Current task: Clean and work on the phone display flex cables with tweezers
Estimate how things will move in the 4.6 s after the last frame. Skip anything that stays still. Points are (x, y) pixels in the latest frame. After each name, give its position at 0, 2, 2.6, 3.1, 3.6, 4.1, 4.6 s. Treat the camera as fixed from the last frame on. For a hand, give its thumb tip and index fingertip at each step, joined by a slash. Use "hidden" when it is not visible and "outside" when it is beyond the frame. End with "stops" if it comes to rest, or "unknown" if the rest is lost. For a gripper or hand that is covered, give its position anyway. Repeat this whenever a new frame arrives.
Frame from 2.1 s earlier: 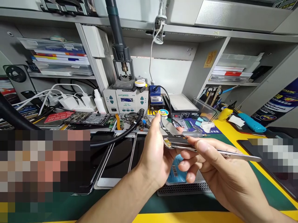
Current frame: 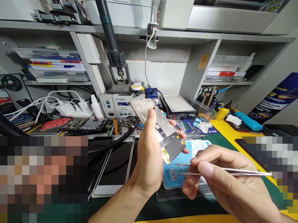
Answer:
phone display panel with flex cable: (159, 128) (160, 121) (165, 115) (161, 112) (164, 110) stops
metal tweezers: (221, 171) (230, 181) (252, 175) (263, 176) (276, 176) (290, 177) (289, 176)
left hand: (150, 114)/(177, 122) (145, 110)/(173, 114) (152, 111)/(174, 116) (160, 109)/(169, 115) (174, 114)/(173, 114) (174, 116)/(174, 116) (173, 117)/(172, 116)
right hand: (197, 161)/(197, 171) (206, 172)/(213, 173) (217, 159)/(223, 159) unknown

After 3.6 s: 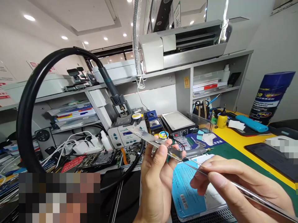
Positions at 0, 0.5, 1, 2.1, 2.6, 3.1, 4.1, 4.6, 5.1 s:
phone display panel with flex cable: (155, 141) (155, 140) (156, 141) (157, 143) (161, 146) (162, 147) (170, 150) (174, 152) (172, 152)
metal tweezers: (237, 187) (245, 186) (244, 185) (239, 191) hidden hidden hidden (229, 191) (230, 188)
left hand: (162, 144)/(164, 142) (164, 145)/(165, 143) (163, 145)/(164, 142) (164, 145)/(164, 142) (164, 146)/(167, 144) (164, 146)/(168, 145) (166, 146)/(177, 149) (169, 148)/(183, 152) (168, 146)/(180, 151)

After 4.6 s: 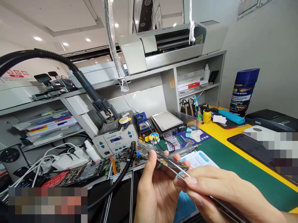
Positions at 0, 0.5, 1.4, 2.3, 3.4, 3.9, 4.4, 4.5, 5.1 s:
phone display panel with flex cable: (159, 156) (158, 156) (160, 157) (160, 158) (160, 156) (153, 155) stops
left hand: (155, 152)/(169, 155) (154, 151)/(166, 154) (156, 151)/(168, 155) (156, 150)/(170, 154) (155, 151)/(169, 154) (144, 153)/(162, 148) (140, 155)/(163, 147) stops
right hand: (191, 190)/(181, 183) (195, 186)/(191, 185) (194, 187)/(186, 184) (192, 199)/(180, 189) unknown

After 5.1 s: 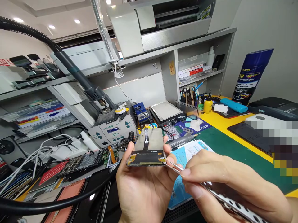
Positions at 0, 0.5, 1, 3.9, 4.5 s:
phone display panel with flex cable: (148, 146) (149, 147) (152, 150) hidden (170, 147)
metal tweezers: (212, 191) (234, 174) (198, 153) (242, 183) (243, 184)
left hand: (136, 144)/(160, 136) (138, 145)/(166, 138) (142, 143)/(180, 146) unknown
right hand: (194, 177)/(186, 180) (198, 158)/(189, 148) (180, 141)/(173, 136) (203, 167)/(204, 166) (204, 165)/(205, 167)

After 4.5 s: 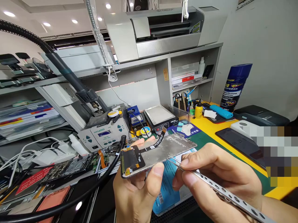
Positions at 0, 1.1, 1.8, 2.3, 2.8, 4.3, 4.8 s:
phone display panel with flex cable: (157, 152) (160, 153) (159, 154) (159, 154) (159, 154) (144, 150) (144, 155)
metal tweezers: (217, 188) hidden (201, 189) (201, 191) (198, 192) (233, 160) (237, 162)
left hand: (156, 159)/(144, 143) (162, 158)/(155, 145) (172, 161)/(152, 146) (169, 159)/(155, 148) (173, 167)/(154, 149) (127, 155)/(135, 142) (143, 159)/(138, 141)

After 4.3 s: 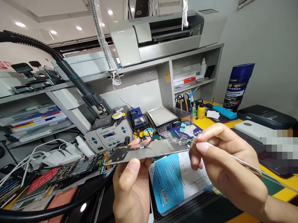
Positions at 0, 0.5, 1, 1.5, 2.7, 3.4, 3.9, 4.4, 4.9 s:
phone display panel with flex cable: (149, 150) (149, 155) (148, 156) (147, 156) (137, 168) (137, 162) (138, 159) (139, 157) (144, 154)
metal tweezers: (235, 159) (239, 160) (236, 162) (229, 161) (223, 152) (235, 180) (239, 181) (242, 182) (246, 184)
left hand: (133, 155)/(140, 143) (148, 158)/(143, 142) (151, 161)/(143, 143) (153, 160)/(141, 142) (158, 163)/(129, 140) (158, 161)/(136, 140) (157, 158)/(139, 141) (154, 155)/(142, 139) (151, 154)/(149, 138)
right hand: (196, 141)/(201, 142) (194, 142)/(198, 144) (193, 143)/(196, 144) (191, 145)/(193, 147) (195, 146)/(196, 139) (190, 161)/(191, 161) (192, 157)/(192, 157) (196, 160)/(199, 157) (199, 160)/(201, 158)

